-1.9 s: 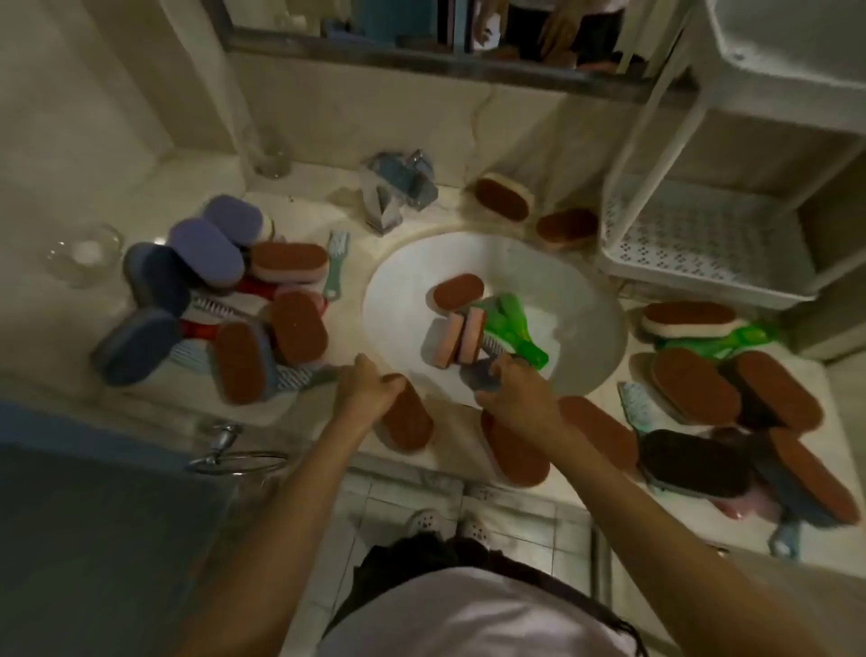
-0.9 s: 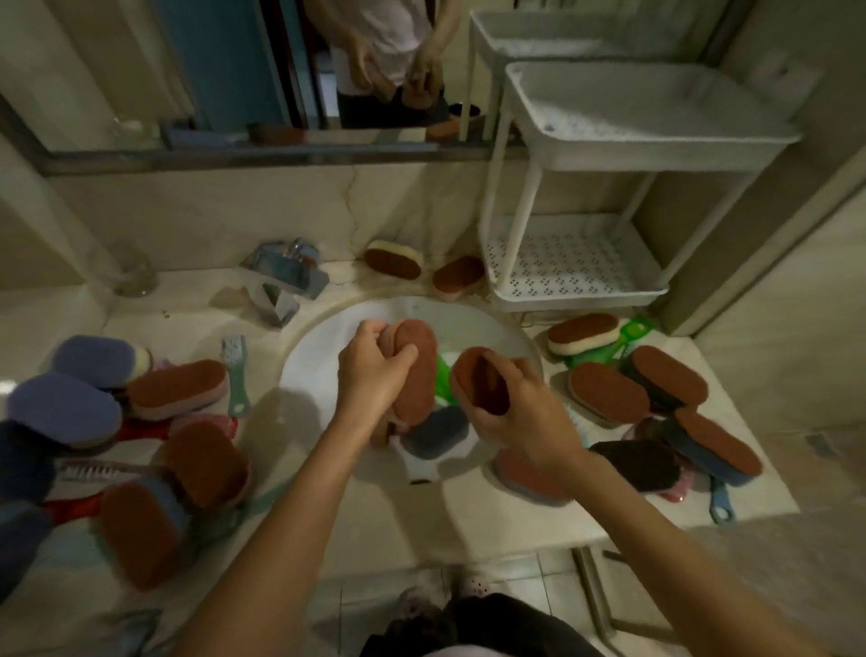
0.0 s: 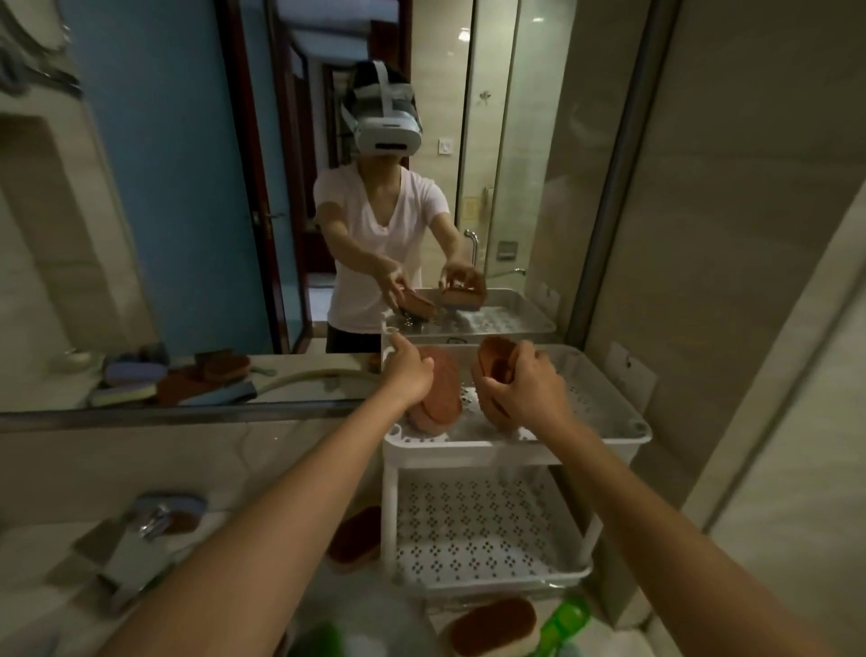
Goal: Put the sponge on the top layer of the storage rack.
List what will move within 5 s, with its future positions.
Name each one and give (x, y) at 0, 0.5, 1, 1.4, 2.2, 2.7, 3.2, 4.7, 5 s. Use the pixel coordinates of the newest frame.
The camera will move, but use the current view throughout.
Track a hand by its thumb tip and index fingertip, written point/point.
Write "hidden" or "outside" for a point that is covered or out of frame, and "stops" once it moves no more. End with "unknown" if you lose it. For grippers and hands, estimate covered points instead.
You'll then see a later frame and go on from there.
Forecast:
pink sponge with brown top: (437, 389) (435, 399) (424, 379) stops
pink sponge with brown top: (497, 381) (491, 396) (469, 377) (466, 376) (465, 368) stops
blue sponge with brown top: outside outside outside outside outside outside outside (543, 401) (541, 400)
dark blue sponge with brown top: outside outside outside outside outside outside outside (580, 393) (587, 387)
left hand: (426, 356)/(397, 333) (447, 426)/(444, 384) (423, 393)/(431, 358) (435, 397)/(427, 362) (379, 460)/(388, 443) outside outside (513, 396)/(531, 341) (493, 389)/(494, 384)
right hand: (481, 376)/(509, 356) (485, 416)/(489, 377) (460, 396)/(465, 364) (458, 395)/(458, 366) (441, 485)/(435, 459) outside outside (605, 380)/(596, 364) (546, 411)/(553, 374)

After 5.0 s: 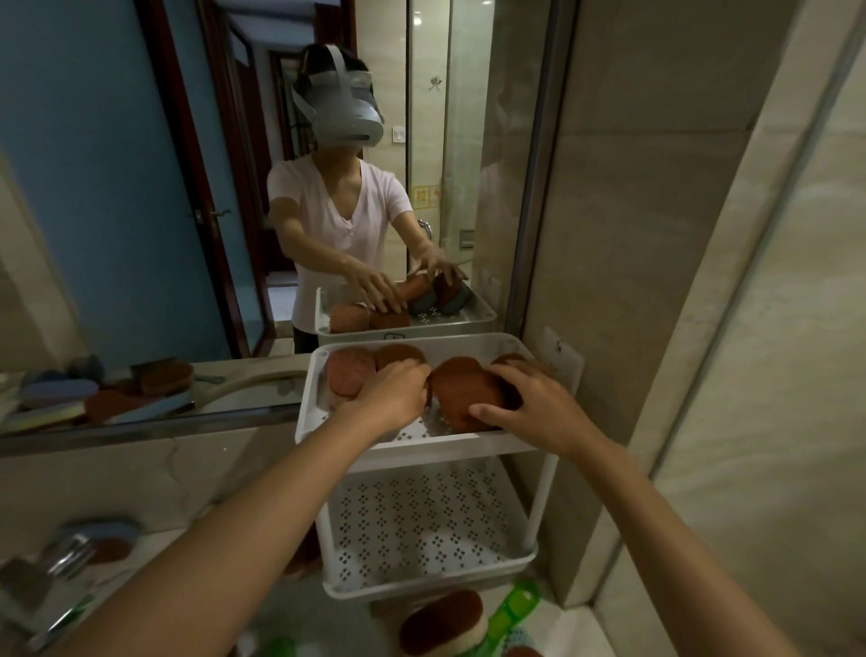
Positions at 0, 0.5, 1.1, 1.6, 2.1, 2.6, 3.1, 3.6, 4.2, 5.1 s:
blue sponge with brown top: (465, 393) (463, 395) (464, 390) (458, 378) (452, 369) (442, 366) (442, 365) (452, 369) stops
dark blue sponge with brown top: (511, 377) (509, 371) (497, 365) (502, 361) (495, 359) (487, 360) (485, 359) (500, 367) stops
left hand: (421, 385)/(426, 379) (432, 377)/(438, 359) (466, 415)/(460, 366) (466, 402)/(459, 357) (463, 389)/(455, 343) (457, 385)/(463, 344) (457, 385)/(460, 345) (383, 375)/(384, 373) outside outside
right hand: (470, 404)/(481, 365) (478, 382)/(479, 377) (508, 369)/(496, 351) (496, 380)/(507, 357) (487, 391)/(482, 358) (490, 386)/(496, 367) (496, 384)/(497, 364) (443, 425)/(438, 412) outside outside/(534, 645)

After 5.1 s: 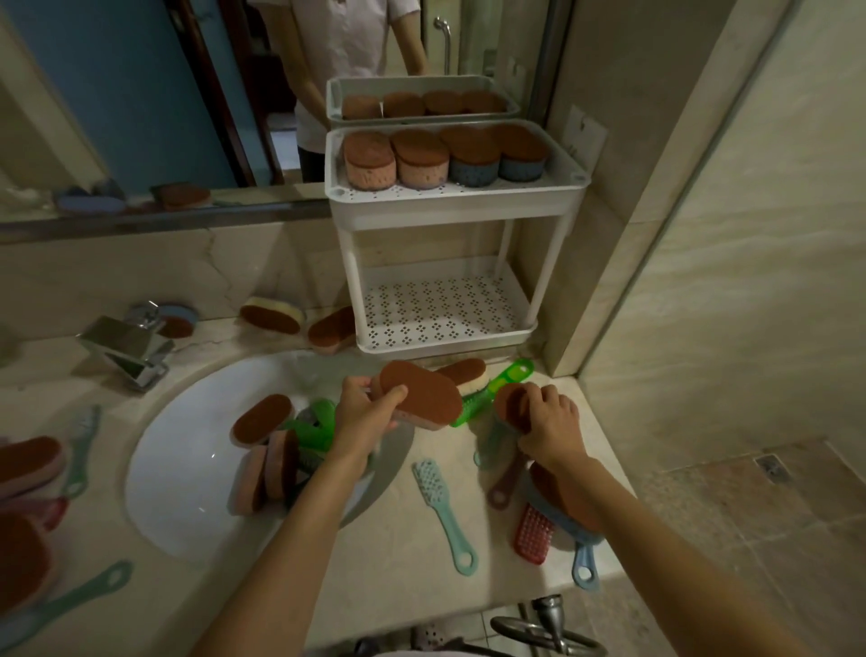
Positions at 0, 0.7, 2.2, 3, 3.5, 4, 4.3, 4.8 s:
pink sponge with brown top: (419, 393) (402, 146) (408, 184) stops
dark blue sponge with brown top: (518, 408) (515, 144) (511, 174) stops
yellow sponge with brown top: (463, 375) (463, 375) (463, 375) (462, 373) (461, 375) (448, 274) (380, 117) (358, 89)
blue sponge with brown top: (562, 501) (562, 501) (562, 501) (564, 471) (553, 475) (525, 303) (470, 124) (421, 68)
left hand: (400, 383)/(378, 381) (375, 142)/(349, 123) (434, 259)/(447, 254) (453, 390)/(445, 365) (456, 389)/(438, 375) (443, 300)/(427, 265) (375, 164)/(360, 97) (359, 109)/(349, 53)
right hand: (520, 433)/(526, 385) (536, 193)/(532, 169) (485, 308)/(479, 280) (523, 450)/(524, 420) (544, 509)/(545, 444) (502, 327)/(530, 266) (459, 179)/(493, 112) (398, 88)/(445, 81)

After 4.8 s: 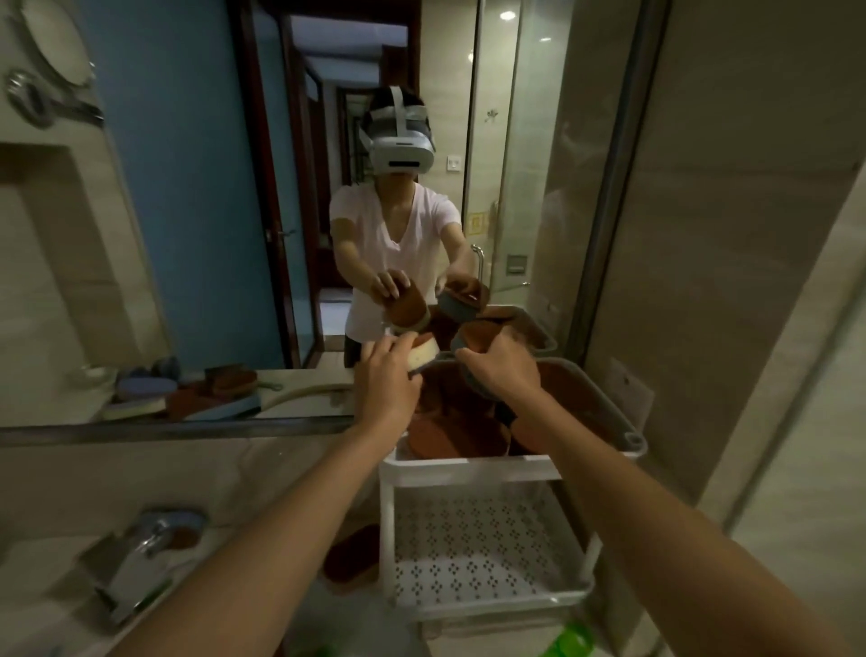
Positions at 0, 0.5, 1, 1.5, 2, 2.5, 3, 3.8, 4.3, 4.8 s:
yellow sponge with brown top: (417, 352) (423, 372) (421, 373) (424, 374) hidden hidden hidden (421, 382) stops
blue sponge with brown top: (479, 351) (469, 369) (466, 370) (467, 372) stops
blue sponge with brown top: hidden hidden hidden hidden hidden outside outside outside (210, 458) (451, 324)
pink sponge with brown top: hidden hidden hidden hidden hidden outside outside outside (316, 437) (528, 347)
left hand: (416, 365)/(412, 321) (423, 362)/(402, 354) (421, 361)/(403, 344) (421, 366)/(411, 352) (356, 375)/(357, 368) outside outside outside (245, 413)/(236, 405) (446, 298)/(436, 310)
right hand: (452, 348)/(493, 337) (478, 359)/(486, 353) (465, 354)/(479, 334) (462, 362)/(476, 352) (404, 373)/(401, 362) outside outside outside (347, 429)/(380, 407) (552, 336)/(546, 317)

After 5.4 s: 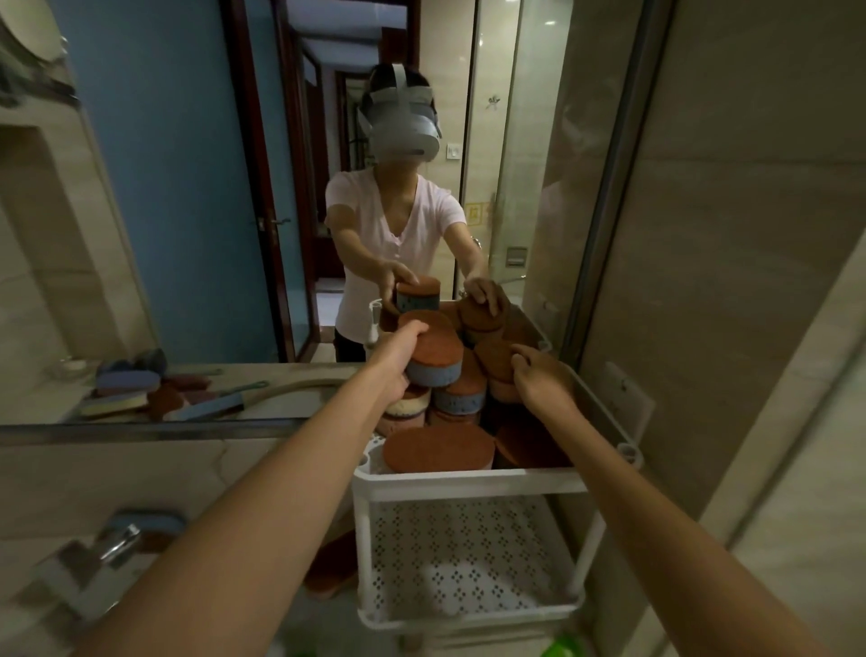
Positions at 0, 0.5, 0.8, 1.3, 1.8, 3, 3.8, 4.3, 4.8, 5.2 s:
blue sponge with brown top: (432, 347) (448, 334) (493, 320) (568, 350) (552, 368) hidden hidden hidden hidden hidden
blue sponge with brown top: outside outside outside outside outside outside outside outside outside (185, 404)
pink sponge with purple and brown faces: outside outside outside outside outside outside outside outside outside (327, 408)
left hand: (427, 323)/(425, 329) (446, 311)/(437, 316) (492, 299)/(480, 304) (501, 379)/(508, 350) (502, 380)/(503, 350) outside outside outside outside (250, 402)/(214, 357)
right hand: (514, 351)/(511, 343) (511, 340)/(510, 339) (501, 352)/(507, 313) (564, 372)/(571, 331) (548, 390)/(545, 354) outside outside outside outside (336, 380)/(374, 359)

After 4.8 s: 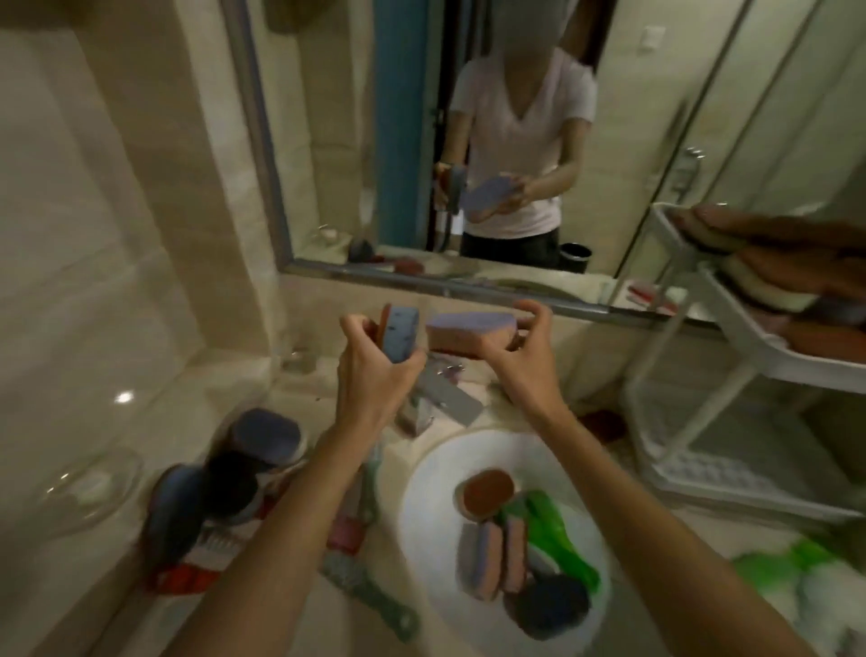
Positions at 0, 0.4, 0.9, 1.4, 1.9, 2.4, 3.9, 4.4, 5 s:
blue sponge with brown top: (396, 333) (864, 249) outside outside outside outside outside hidden hidden
pink sponge with purple and brown faces: (472, 333) outside outside outside outside outside outside hidden hidden
blue sponge with brown top: (175, 513) (175, 513) (175, 513) (175, 513) (175, 513) (175, 513) (175, 513) (175, 513) (214, 496)
left hand: (424, 340)/(379, 327) (785, 264)/(718, 222) outside outside outside outside (668, 349)/(640, 336) (261, 545)/(265, 564) (211, 524)/(184, 491)
right hand: (470, 336)/(507, 299) outside outside outside outside outside (762, 381)/(717, 361) (316, 530)/(306, 510) (271, 465)/(295, 408)

